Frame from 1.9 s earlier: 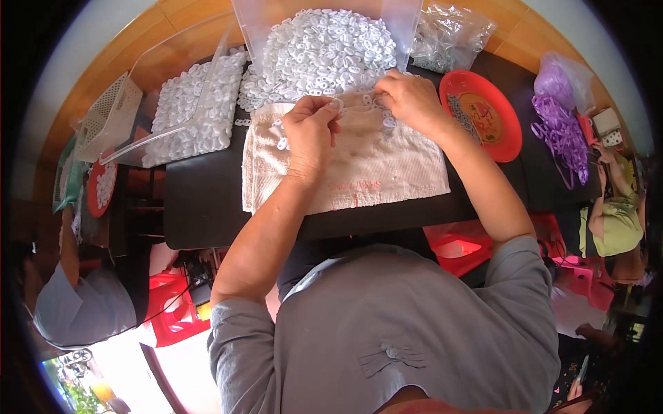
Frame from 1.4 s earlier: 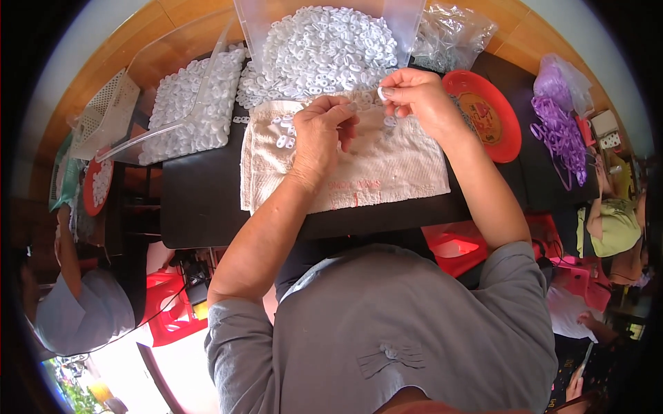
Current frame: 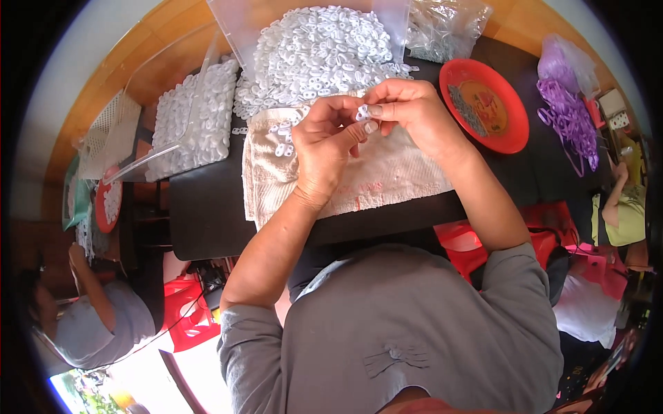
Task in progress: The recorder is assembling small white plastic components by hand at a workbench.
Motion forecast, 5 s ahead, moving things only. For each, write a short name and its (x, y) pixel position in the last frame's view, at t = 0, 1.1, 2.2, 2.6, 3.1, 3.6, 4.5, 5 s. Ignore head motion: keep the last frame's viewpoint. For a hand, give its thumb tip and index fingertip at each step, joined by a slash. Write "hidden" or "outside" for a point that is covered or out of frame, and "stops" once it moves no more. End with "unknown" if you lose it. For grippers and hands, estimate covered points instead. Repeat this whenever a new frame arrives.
small white plastic piece: (363, 112) (360, 130) hidden hidden hidden hidden hidden hidden
left hand: (367, 123)/(359, 105) (371, 137)/(358, 128) (322, 116)/(319, 115) (356, 117)/(359, 126) (329, 112)/(324, 109) (343, 111)/(340, 110) (348, 117)/(351, 118) (352, 125)/(351, 126)
right hand: (373, 105)/(366, 106) (371, 121)/(367, 135) (370, 126)/(365, 125) (374, 121)/(375, 115) (374, 106)/(377, 105) (376, 102)/(377, 106) (368, 113)/(370, 113) (369, 120)/(365, 117)

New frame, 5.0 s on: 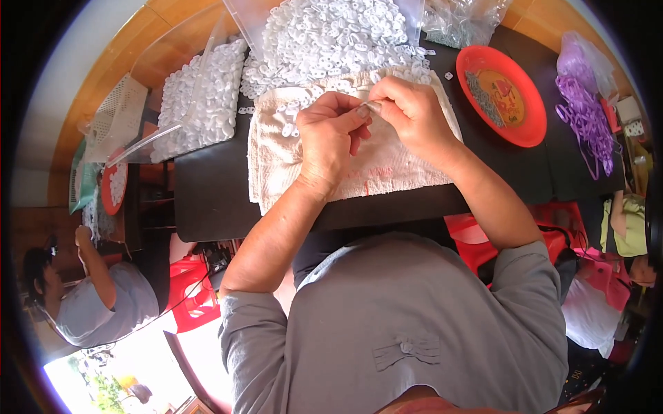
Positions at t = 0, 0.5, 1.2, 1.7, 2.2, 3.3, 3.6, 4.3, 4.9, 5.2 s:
small white plastic piece: hidden hidden hidden hidden (375, 88) (369, 90) (374, 103) (371, 117) (361, 119) (328, 99)
left hand: (364, 107)/(362, 108) (342, 97)/(343, 99) (339, 95)/(342, 96) (329, 91)/(331, 93) (354, 94)/(354, 95) (369, 100)/(365, 94) (381, 116)/(374, 96) (384, 130)/(375, 114) (377, 127)/(358, 114) (338, 102)/(326, 90)
right hand: (382, 103)/(378, 100) (414, 62)/(409, 58) (388, 79)/(381, 78) (376, 102)/(371, 98) (380, 85)/(374, 83) (378, 83)/(375, 94) (381, 92)/(382, 110) (378, 105)/(380, 124) (372, 112)/(372, 128) (382, 90)/(388, 96)

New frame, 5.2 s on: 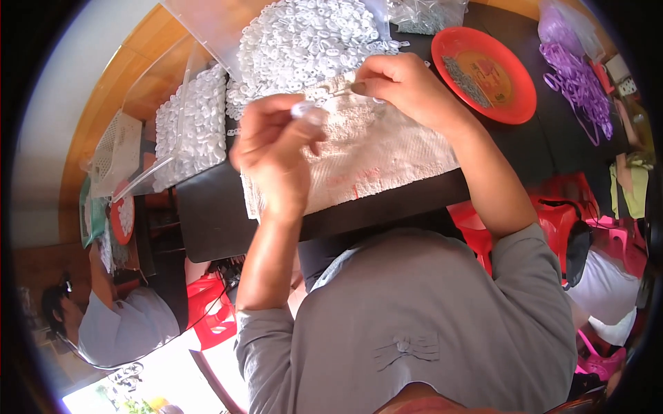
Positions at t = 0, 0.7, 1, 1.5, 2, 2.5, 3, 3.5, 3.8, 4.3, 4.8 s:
left hand: (311, 111)/(297, 102) (192, 90)/(186, 87) (349, 106)/(351, 113) (347, 89)/(353, 95) (353, 86)/(353, 82) (370, 92)/(371, 87) (348, 89)/(350, 91) (339, 95)/(340, 96) (340, 98)/(341, 97) (340, 96)/(343, 97) (333, 99)/(335, 97)
right hand: (358, 90)/(365, 95) (379, 115)/(377, 113) (370, 112)/(367, 104) (364, 96)/(362, 92) (380, 56)/(377, 57) (376, 56)/(378, 58) (357, 82)/(359, 83) (360, 92)/(358, 90) (354, 95)/(354, 95) stops

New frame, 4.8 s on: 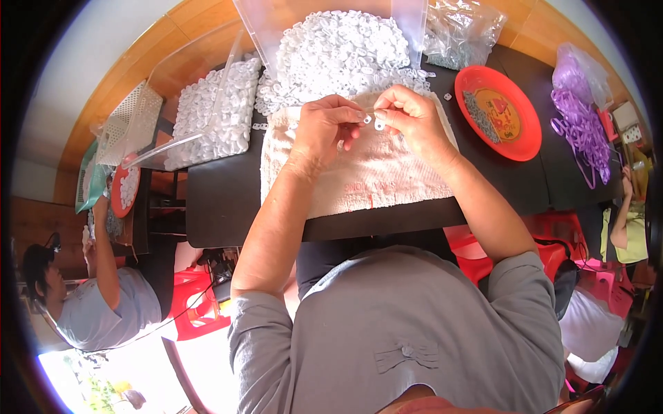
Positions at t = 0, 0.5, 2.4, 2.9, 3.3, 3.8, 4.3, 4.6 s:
small white plastic piece: (379, 124) (376, 145) (376, 145) (376, 145) (376, 145) (376, 145) (378, 147) (382, 157)
left hand: (361, 114)/(362, 114) (373, 113)/(373, 111) (369, 112)/(367, 113) (367, 108)/(366, 109) (370, 114)/(369, 115) (343, 103)/(342, 103) stops
right hand: (377, 115)/(379, 114) (383, 107)/(384, 106) (380, 112)/(377, 112) (380, 106)/(375, 107) (378, 113)/(376, 116) (385, 127)/(391, 127) (388, 140)/(384, 139) (397, 157)/(393, 153)

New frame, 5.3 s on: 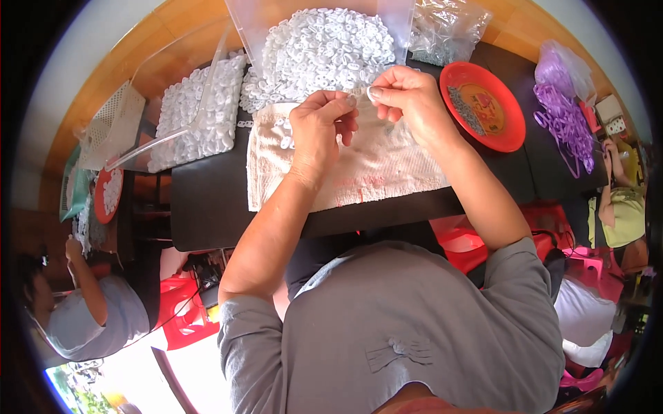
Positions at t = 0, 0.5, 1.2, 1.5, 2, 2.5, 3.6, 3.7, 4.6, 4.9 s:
small white plastic piece: (372, 93) (359, 95) (372, 102) (375, 105) (368, 107) (289, 74) hidden hidden hidden hidden
left hand: (350, 99)/(348, 101) (354, 102)/(351, 102) (371, 115)/(366, 98) (377, 117)/(373, 101) (373, 115)/(364, 107) (281, 77)/(276, 69) (375, 122)/(376, 124) (374, 117)/(376, 123) stops
right hand: (374, 90)/(376, 95) (366, 96)/(364, 96) (375, 96)/(373, 105) (377, 100)/(374, 108) (369, 102)/(371, 116) (377, 103)/(376, 106) (389, 123)/(391, 118) (387, 120)/(389, 115) (389, 112)/(390, 110) (386, 114)/(388, 111)

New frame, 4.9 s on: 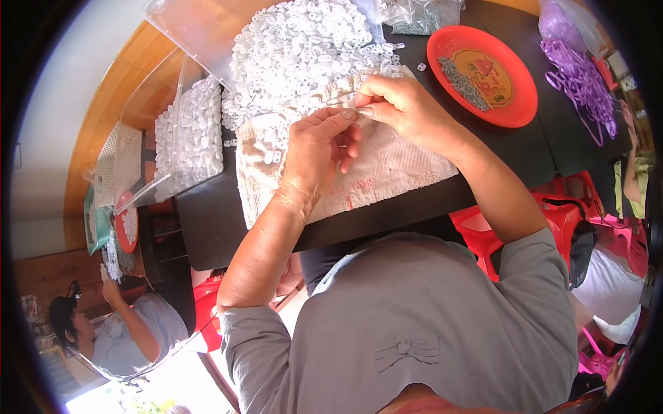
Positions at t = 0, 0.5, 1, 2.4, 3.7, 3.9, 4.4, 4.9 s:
left hand: (348, 111)/(355, 119) (340, 122)/(351, 133) (346, 128)/(353, 133) (323, 110)/(321, 105) (330, 115)/(333, 114) (330, 113)/(332, 114) (330, 118)/(328, 120) (326, 113)/(334, 114)
right hand: (365, 108)/(367, 104) (373, 111)/(366, 106) (365, 128)/(363, 125) (365, 106)/(365, 107) (346, 106)/(345, 108) (346, 107)/(345, 108) (340, 117)/(341, 119) (356, 113)/(348, 111)

